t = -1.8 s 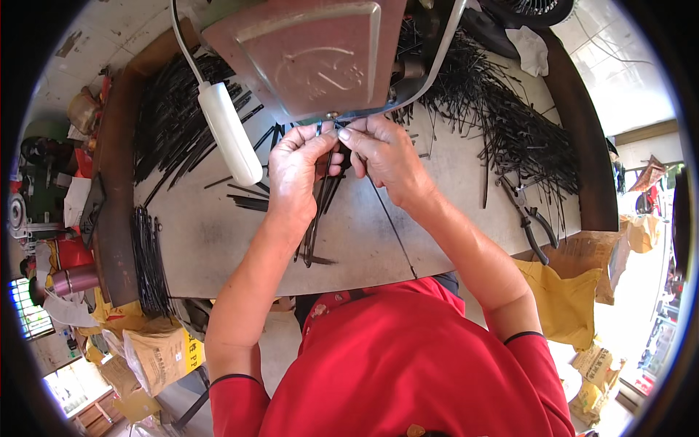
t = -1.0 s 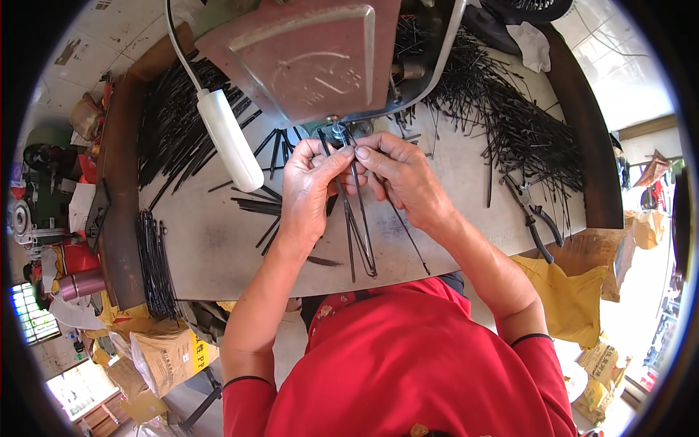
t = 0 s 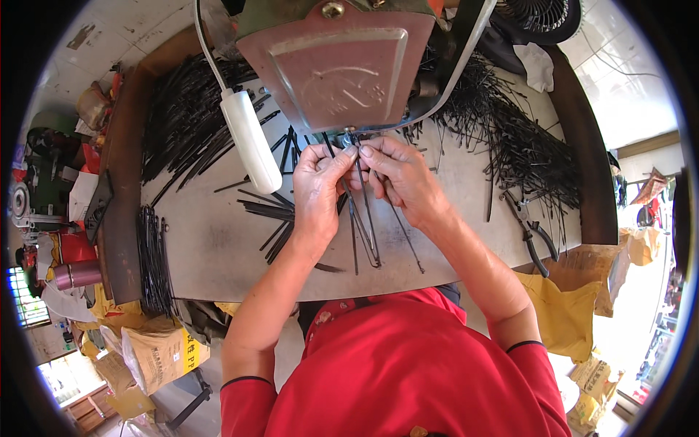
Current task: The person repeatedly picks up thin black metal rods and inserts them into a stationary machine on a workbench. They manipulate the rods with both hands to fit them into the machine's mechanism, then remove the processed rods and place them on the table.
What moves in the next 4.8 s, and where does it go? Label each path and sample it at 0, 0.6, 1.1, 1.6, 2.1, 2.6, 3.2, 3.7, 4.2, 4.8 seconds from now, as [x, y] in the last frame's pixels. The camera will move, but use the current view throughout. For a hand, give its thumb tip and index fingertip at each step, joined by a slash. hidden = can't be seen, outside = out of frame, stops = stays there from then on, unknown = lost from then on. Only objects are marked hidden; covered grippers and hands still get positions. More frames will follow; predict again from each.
hinged black metal rib: [362, 213] [363, 216] [358, 220] [295, 206] hidden hidden hidden hidden hidden hidden
short black metal strut: hidden hidden hidden hidden hidden [325, 193] [335, 157] stops
short fine wire: hidden hidden hidden hidden [433, 160] [417, 170] [356, 149] stops
left hand: [350, 149]/[340, 152] [354, 161]/[342, 165] [352, 155]/[335, 160] [296, 183]/[281, 183] [312, 219]/[312, 212] [329, 193]/[328, 195] [339, 153]/[337, 135] [338, 157]/[339, 139] stops
right hand: [368, 148]/[357, 157] [368, 154]/[357, 158] [368, 154]/[355, 159] [362, 185]/[353, 192] [459, 165]/[449, 157] [426, 181]/[422, 174] [372, 166]/[369, 151] stops

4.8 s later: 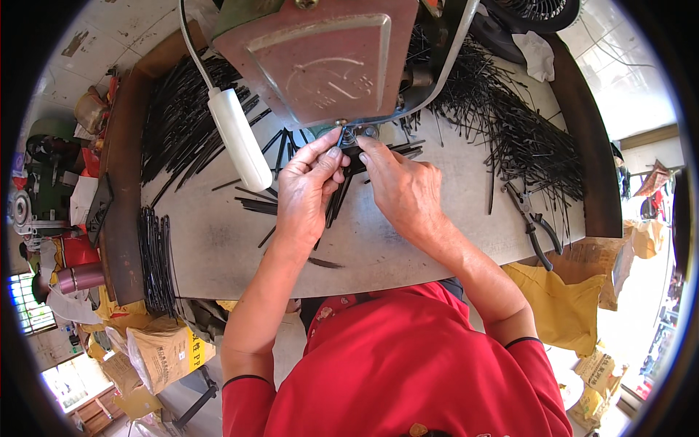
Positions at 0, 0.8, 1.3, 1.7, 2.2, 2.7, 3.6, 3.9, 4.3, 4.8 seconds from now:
short black metal strut: [335, 153] [334, 152] [336, 150] [335, 154] [355, 177] [417, 204] [364, 170] stops
left hand: [336, 151]/[337, 134] [333, 152]/[336, 135] [334, 152]/[338, 135] [335, 156]/[339, 140] [345, 154]/[347, 150] [276, 133]/[277, 119] [335, 152]/[335, 135] stops
right hand: [373, 163]/[369, 142] [369, 166]/[366, 147] [375, 167]/[368, 143] [373, 161]/[368, 147] [374, 169]/[369, 155] [410, 202]/[404, 185] [357, 153]/[352, 155] [359, 147]/[355, 148] stops

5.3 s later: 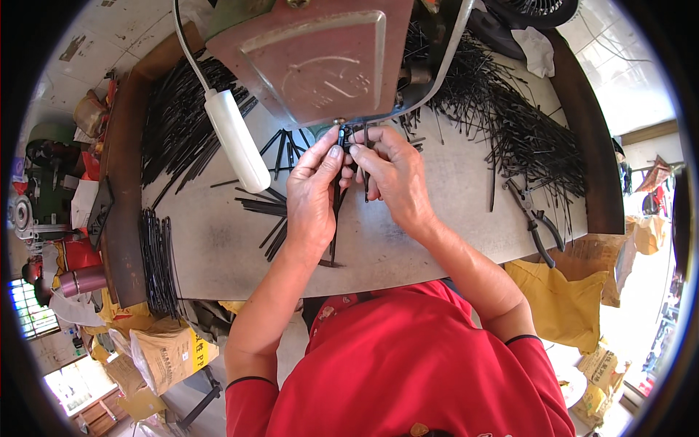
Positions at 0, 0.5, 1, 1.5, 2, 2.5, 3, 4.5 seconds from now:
short black metal strut: [366, 166] [365, 164] [365, 164] [372, 166] [345, 171] [348, 166] [375, 170] [391, 129]
hinged black metal rib: [335, 201] [331, 203] [333, 203] [320, 210] [347, 214] [342, 208] [343, 202] [297, 148]
left hand: [337, 150]/[338, 132] [333, 150]/[337, 133] [335, 150]/[337, 134] [333, 147]/[332, 134] [344, 184]/[338, 170] [343, 202]/[333, 176] [350, 200]/[348, 175] [303, 139]/[299, 137]
right hand: [359, 149]/[358, 147] [356, 154]/[356, 151] [358, 148]/[356, 147] [358, 144]/[356, 146] [345, 156]/[343, 148] [348, 170]/[351, 153] [370, 167]/[367, 150] [408, 122]/[395, 124]

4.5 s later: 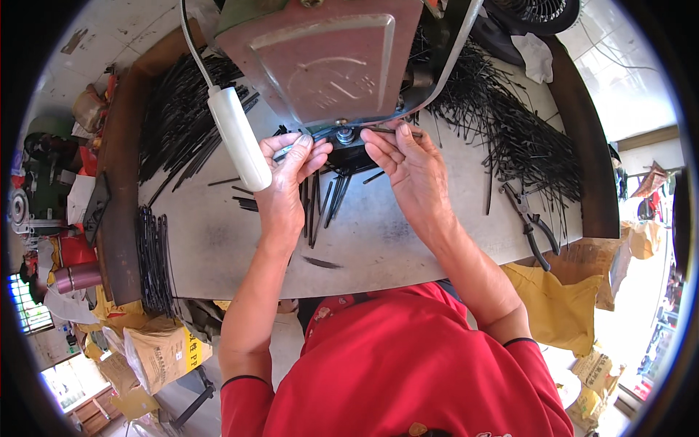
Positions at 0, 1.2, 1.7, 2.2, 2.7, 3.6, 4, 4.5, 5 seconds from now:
hinged black metal rib: [297, 147] [297, 204] [300, 218] [321, 204] [323, 206] [333, 211] [355, 218] [361, 206] [358, 206]
long thin black rod: hidden hidden hidden [384, 217] [382, 216] [393, 214] [395, 213] [399, 199] [388, 206]
left hand: [304, 139]/[299, 137] [287, 136]/[295, 138] [306, 149]/[314, 146] [336, 138]/[335, 131] [340, 139]/[338, 132] [342, 149]/[337, 152] [351, 152]/[338, 157] [346, 140]/[335, 144] [344, 142]/[333, 146]
right hand: [409, 125]/[395, 127] [541, 155]/[536, 140] [575, 146]/[576, 128] [359, 147]/[356, 154] [358, 143]/[353, 149] [359, 149]/[356, 157] [369, 155]/[360, 161] [365, 140]/[356, 149] [362, 142]/[352, 150]

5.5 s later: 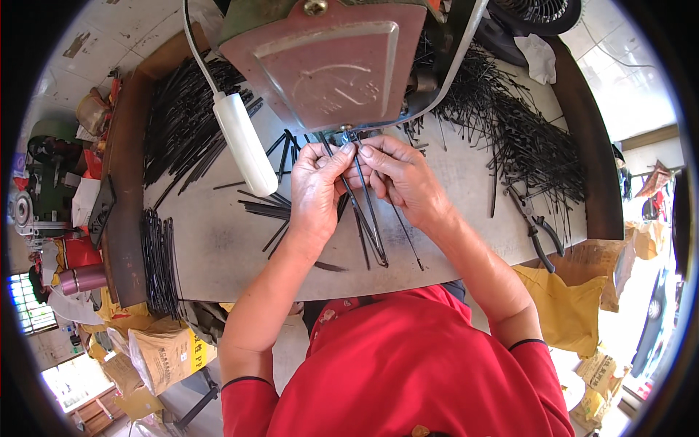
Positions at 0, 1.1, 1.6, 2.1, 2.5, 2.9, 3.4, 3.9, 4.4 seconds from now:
hinged black metal rib: [366, 212] [358, 213] [355, 216] [347, 231] [192, 247] [177, 253] stops
long thin black rod: [396, 211] [394, 210] [396, 208] [397, 221] [198, 244] [184, 251] stops
short fine wire: hidden hidden hidden hidden hidden [446, 146] [442, 159] [382, 168] [357, 144]
left hand: [349, 144]/[337, 149] [351, 149]/[338, 155] [351, 148]/[334, 154] [348, 163]/[330, 168] [199, 221]/[188, 207] [388, 181]/[385, 176] [376, 195]/[376, 188] [341, 171]/[337, 160] [340, 148]/[339, 133]
right hand: [368, 146]/[357, 153] [365, 151]/[356, 150] [367, 149]/[356, 153] [365, 158]/[353, 159] [437, 136]/[450, 139] [454, 162]/[446, 148] [444, 183]/[437, 171] [397, 177]/[390, 166] [374, 165]/[370, 148]

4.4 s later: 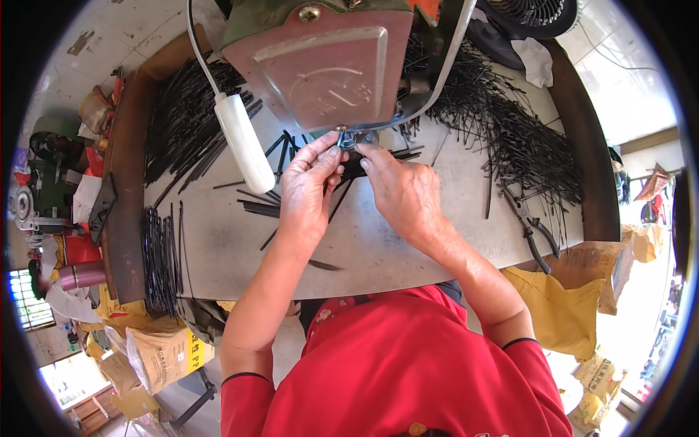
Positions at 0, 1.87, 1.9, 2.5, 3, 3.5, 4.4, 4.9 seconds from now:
short black metal strut: [333, 156] [334, 156] [335, 156] [335, 156] [357, 181] [408, 203] [393, 184] [371, 171]
hinged black metal rib: hidden hidden hidden hidden hidden hidden [269, 138] [330, 205]
left hand: [337, 150]/[337, 136] [337, 151]/[340, 138] [337, 151]/[339, 138] [334, 154]/[339, 141] [349, 160]/[351, 156] [271, 140]/[269, 127] [292, 130]/[289, 122] [334, 158]/[335, 143]
right hand: [370, 167]/[367, 151] [367, 170]/[366, 148] [367, 169]/[365, 147] [369, 167]/[365, 153] [372, 176]/[367, 160] [412, 199]/[411, 159] [388, 169]/[375, 173] [362, 156]/[356, 159]

